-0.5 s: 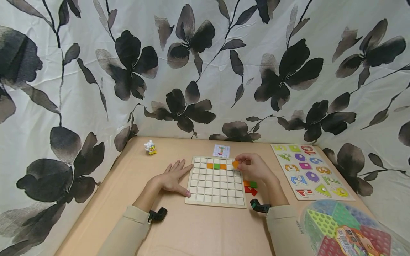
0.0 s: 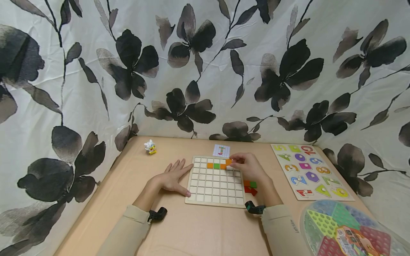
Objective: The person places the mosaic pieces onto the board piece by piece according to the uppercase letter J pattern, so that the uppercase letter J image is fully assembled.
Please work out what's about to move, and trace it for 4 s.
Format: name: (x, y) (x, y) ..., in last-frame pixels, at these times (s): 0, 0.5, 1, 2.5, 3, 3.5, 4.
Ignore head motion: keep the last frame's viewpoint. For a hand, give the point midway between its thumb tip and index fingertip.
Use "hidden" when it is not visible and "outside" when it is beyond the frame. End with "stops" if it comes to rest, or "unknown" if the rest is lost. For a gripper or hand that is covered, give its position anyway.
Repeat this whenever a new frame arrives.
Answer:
orange square mosaic tile: (228, 162) (224, 162) (221, 164) (216, 171) stops
right hand: (228, 163) (224, 163) (220, 164) (215, 172) (216, 172) (215, 173) (219, 169)

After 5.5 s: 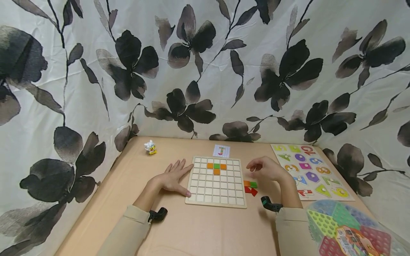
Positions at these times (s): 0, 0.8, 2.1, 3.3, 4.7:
green square mosaic tile: (254, 185) (254, 185) (254, 182) (251, 178) (234, 168)
right hand: (248, 173) (252, 183) (252, 184) (249, 175) (234, 168)

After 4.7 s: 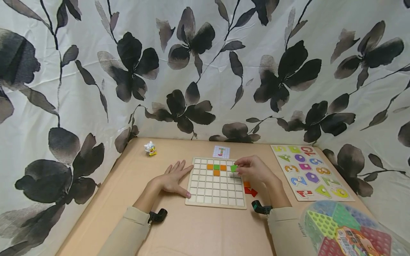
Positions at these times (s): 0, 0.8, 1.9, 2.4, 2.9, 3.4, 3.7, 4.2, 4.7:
green square mosaic tile: (234, 169) (222, 172) (217, 177) stops
right hand: (234, 168) (221, 173) (216, 179) (216, 180) (215, 181) (215, 182) (217, 177) (224, 168) (231, 168)

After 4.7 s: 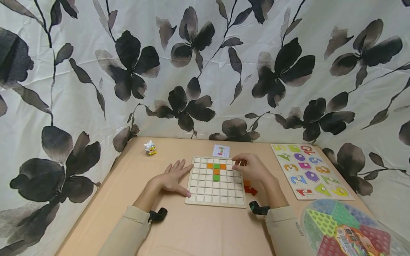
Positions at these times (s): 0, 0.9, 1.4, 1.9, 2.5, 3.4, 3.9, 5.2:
orange square mosaic tile: (247, 183) (247, 183) (247, 183) (246, 182) (247, 181) (247, 180) (248, 179) (243, 171)
right hand: (231, 165) (243, 173) (244, 179) (244, 183) (245, 183) (245, 180) (245, 181) (242, 171)

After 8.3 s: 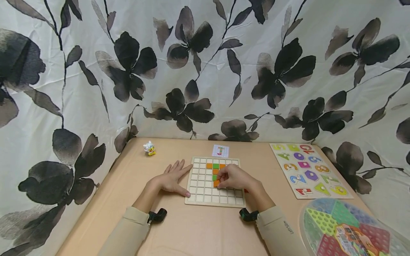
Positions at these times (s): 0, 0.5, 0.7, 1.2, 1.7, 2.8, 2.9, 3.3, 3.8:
right hand: (216, 186) (216, 187) (216, 187) (216, 187) (216, 187) (236, 173) (238, 174) (246, 182) (250, 191)

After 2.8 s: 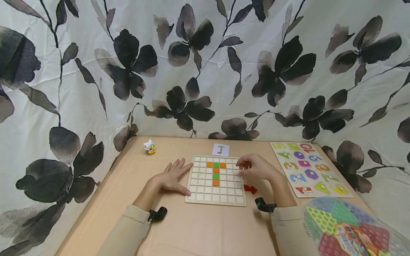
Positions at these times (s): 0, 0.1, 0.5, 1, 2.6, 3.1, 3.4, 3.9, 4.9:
red mosaic piece: (254, 190) (254, 190) (254, 190) (253, 190) (253, 187) (252, 186) (253, 185) (253, 181) (232, 172)
right hand: (237, 172) (239, 172) (246, 180) (251, 189) (251, 189) (251, 189) (251, 187) (250, 183) (231, 175)

